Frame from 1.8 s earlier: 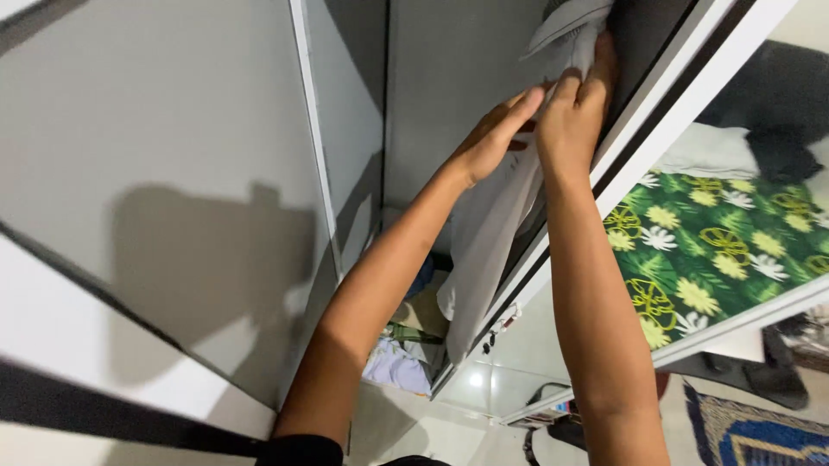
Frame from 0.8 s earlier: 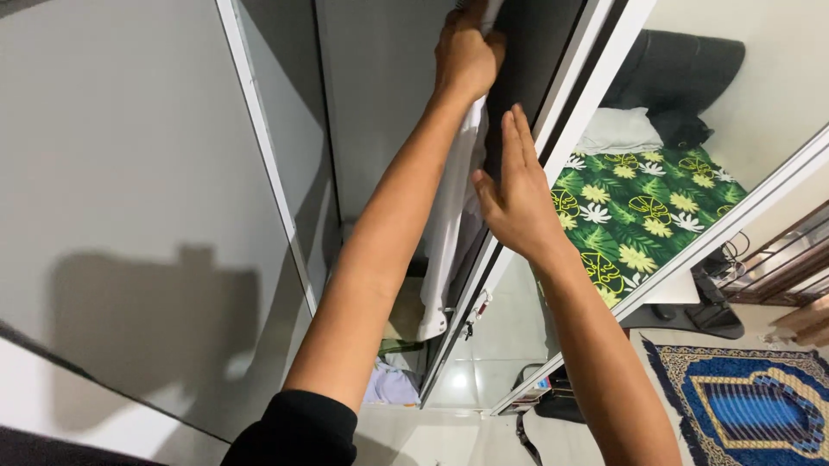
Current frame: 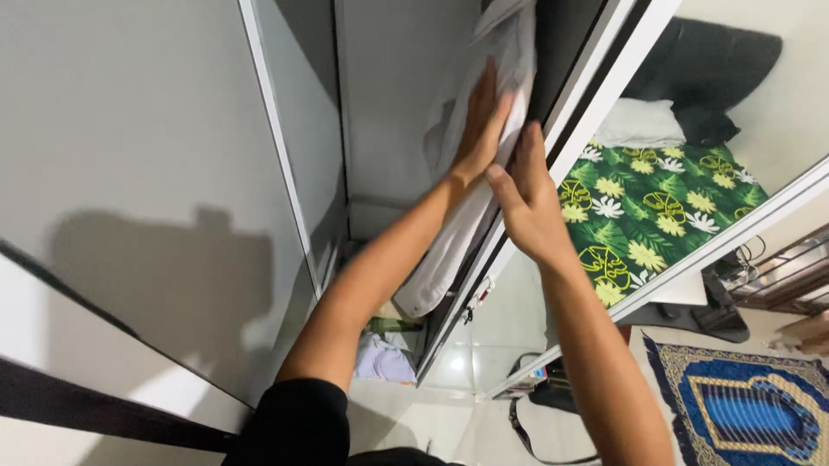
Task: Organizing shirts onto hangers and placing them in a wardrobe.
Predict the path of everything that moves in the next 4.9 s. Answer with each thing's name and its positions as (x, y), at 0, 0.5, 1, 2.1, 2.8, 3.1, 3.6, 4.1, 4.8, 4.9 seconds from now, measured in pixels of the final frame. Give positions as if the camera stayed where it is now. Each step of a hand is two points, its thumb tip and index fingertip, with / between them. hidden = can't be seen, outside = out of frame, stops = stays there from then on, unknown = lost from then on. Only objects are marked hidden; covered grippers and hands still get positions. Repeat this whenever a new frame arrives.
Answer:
white shirt on a hanger: (469, 207) (511, 164) (486, 195) (484, 160) (492, 161) (479, 175) (554, 213) hidden hidden hidden
left hand: (507, 105)/(487, 66) (463, 295)/(461, 264) (427, 339)/(409, 307) (455, 64)/(465, 47) (476, 30)/(476, 43) (440, 94)/(433, 79) (431, 410)/(424, 415) outside outside outside
right hand: (491, 170)/(529, 125) (470, 271)/(469, 265) (439, 388)/(451, 380) (529, 243)/(523, 224) outside (489, 37)/(486, 18) (474, 366)/(475, 360) (358, 456)/(355, 446) outside outside

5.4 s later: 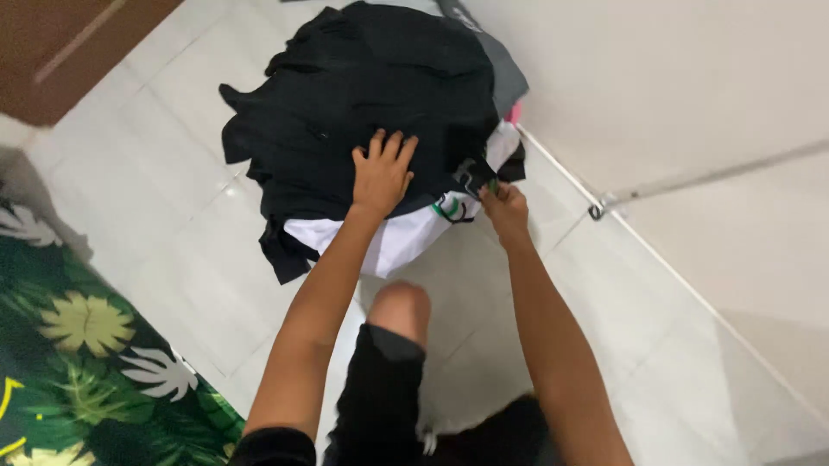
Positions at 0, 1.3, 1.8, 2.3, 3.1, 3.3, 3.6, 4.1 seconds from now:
black shirt on a grey hanger: (369, 104) hidden hidden hidden hidden outside outside hidden

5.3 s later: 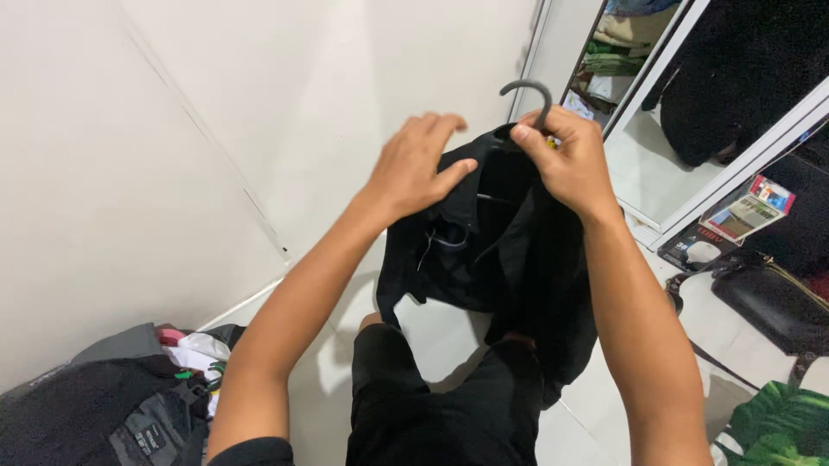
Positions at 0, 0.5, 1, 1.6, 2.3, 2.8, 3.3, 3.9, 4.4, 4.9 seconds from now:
black shirt on a grey hanger: (479, 246) (478, 233) (463, 220) (463, 217) (482, 222) (483, 213) (536, 151) (468, 282) (455, 257) (456, 264)
left hand: (472, 165)/(454, 131) (452, 124)/(442, 126) (436, 122)/(425, 138) (426, 147)/(437, 149) (405, 154)/(411, 141) (430, 144)/(418, 144) (433, 73)/(379, 53) (448, 227)/(450, 205) (484, 230)/(483, 223) (455, 298)/(452, 275)
right hand: (519, 129)/(521, 127) (514, 129)/(518, 113) (533, 128)/(528, 150) (530, 155)/(539, 169) (546, 132)/(559, 146) (573, 151)/(579, 148) (738, 156)/(726, 156) (531, 217)/(533, 223) (517, 222)/(520, 226) (530, 248)/(541, 245)

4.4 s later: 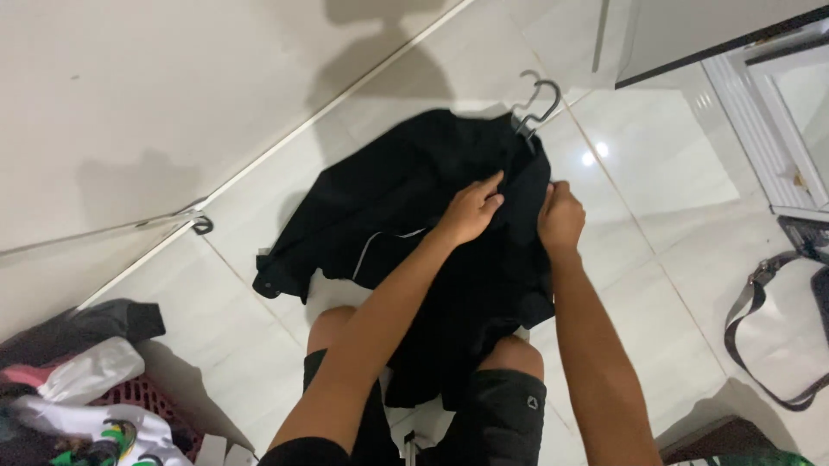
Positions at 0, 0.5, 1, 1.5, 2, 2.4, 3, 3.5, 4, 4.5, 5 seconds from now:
black shirt on a grey hanger: (434, 227) (435, 229) (448, 223) (460, 224) (451, 233) (453, 231) (450, 225) (451, 227) stops
left hand: (490, 197)/(492, 177) (423, 294)/(424, 260) (420, 270)/(411, 268) (482, 144)/(476, 140) (479, 159)/(484, 148) (484, 164)/(489, 142) (474, 162)/(471, 154) (469, 162)/(471, 156) (487, 158)/(490, 156) stops
right hand: (548, 184)/(551, 189) (555, 219)/(572, 213) (592, 198)/(599, 197) (514, 179)/(514, 186) (498, 155)/(500, 155) (496, 159)/(500, 158) (501, 161)/(521, 135) (487, 173)/(495, 168) (501, 169)/(498, 166) stops

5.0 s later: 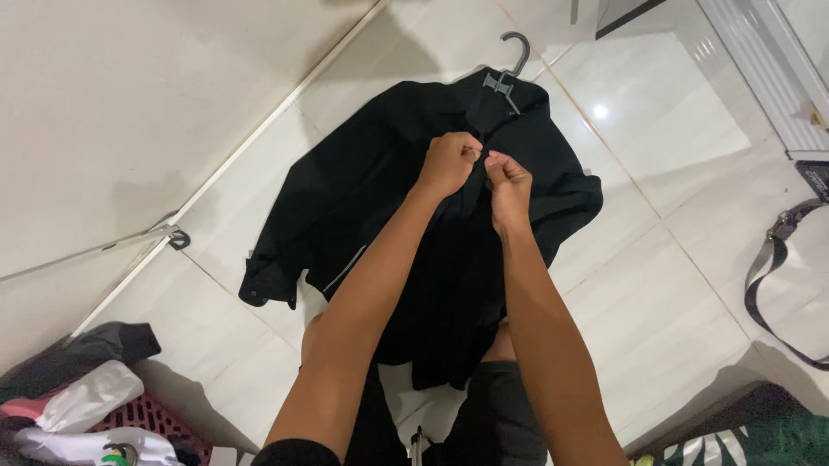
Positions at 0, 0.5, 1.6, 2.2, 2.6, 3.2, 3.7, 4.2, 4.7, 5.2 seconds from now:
left hand: (473, 149)/(478, 148) (470, 152)/(477, 150) (480, 154)/(477, 149) (471, 152)/(473, 144) (470, 153)/(473, 143) (446, 160)/(446, 154) (430, 184)/(432, 181) (443, 181)/(442, 176) (456, 189)/(460, 188) (457, 188)/(459, 189)
right hand: (488, 158)/(482, 154) (488, 158)/(483, 154) (478, 159)/(480, 155) (476, 160)/(480, 157) (479, 160)/(479, 157) (479, 179)/(477, 181) (464, 193)/(466, 195) (475, 190)/(477, 194) stops

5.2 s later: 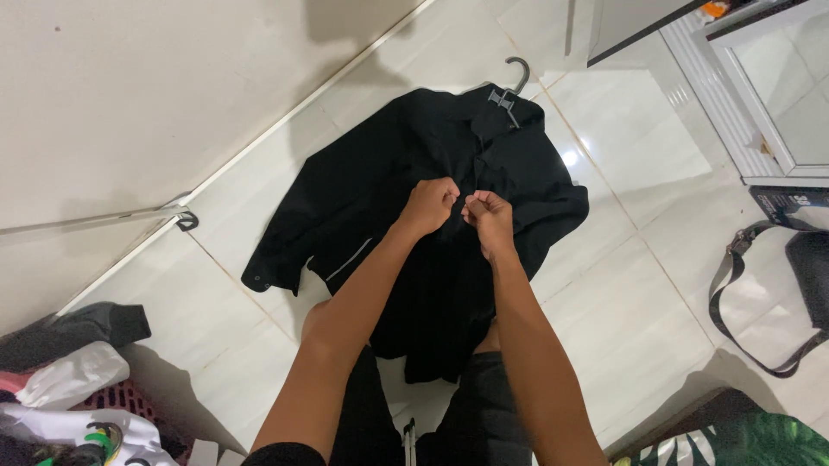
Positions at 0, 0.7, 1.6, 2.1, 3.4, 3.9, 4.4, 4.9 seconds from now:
black shirt on a grey hanger: (438, 239) (436, 241) (442, 239) (440, 236) (436, 216) (444, 219) (443, 240) (455, 239)
left hand: (452, 195)/(454, 196) (454, 196)/(458, 196) (463, 191)/(462, 186) (465, 185)/(464, 177) (422, 211)/(426, 203) (439, 199)/(435, 196) (464, 206)/(464, 199) (475, 202)/(474, 197)
right hand: (468, 197)/(467, 199) (470, 200)/(466, 198) (465, 199)/(479, 187) (474, 193)/(472, 192) (451, 214)/(464, 208) (480, 212)/(479, 216) (473, 214)/(481, 213) (486, 204)/(487, 203)

